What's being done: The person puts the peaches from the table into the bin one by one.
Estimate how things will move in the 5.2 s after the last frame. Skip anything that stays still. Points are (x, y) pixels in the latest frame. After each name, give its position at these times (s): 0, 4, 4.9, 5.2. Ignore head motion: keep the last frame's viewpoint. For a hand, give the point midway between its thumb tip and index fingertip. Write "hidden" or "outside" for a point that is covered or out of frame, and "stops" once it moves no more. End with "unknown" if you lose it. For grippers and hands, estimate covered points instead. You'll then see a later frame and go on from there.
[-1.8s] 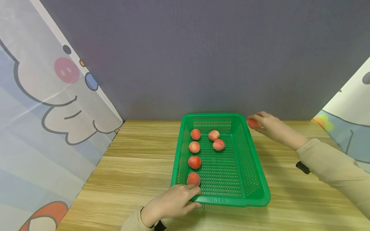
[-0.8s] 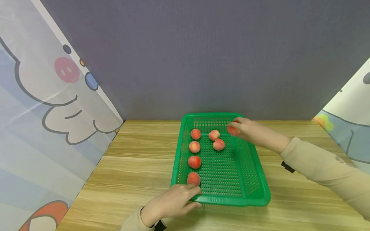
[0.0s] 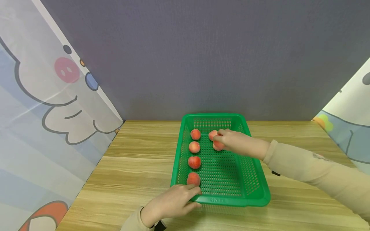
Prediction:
red and yellow peach: (219, 142) (218, 164) stops
right hand: (220, 147) (212, 166) (209, 162) (211, 159)

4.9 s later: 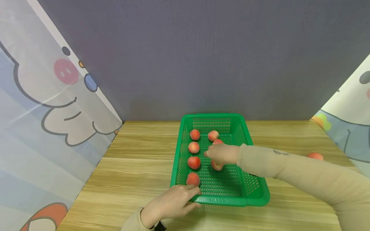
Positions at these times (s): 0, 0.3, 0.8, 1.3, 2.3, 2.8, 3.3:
right hand: (209, 162) (211, 159) (220, 155) (233, 146) (276, 136) (297, 137) (306, 142)

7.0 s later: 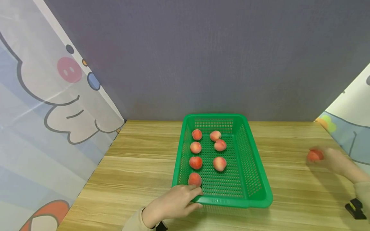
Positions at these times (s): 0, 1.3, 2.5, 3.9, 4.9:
reddish peach: hidden (303, 144) (286, 139) (252, 138) (227, 150)

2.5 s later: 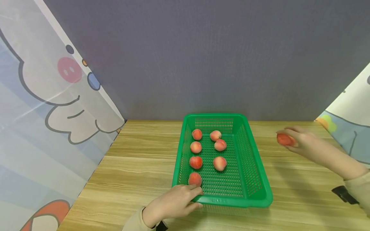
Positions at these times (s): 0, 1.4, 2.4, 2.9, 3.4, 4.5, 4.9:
reddish peach: (286, 139) (252, 137) (227, 150) (220, 157) (218, 168) hidden hidden
right hand: (286, 141) (252, 144) (229, 156) (223, 166) (218, 174) (213, 185) (215, 187)

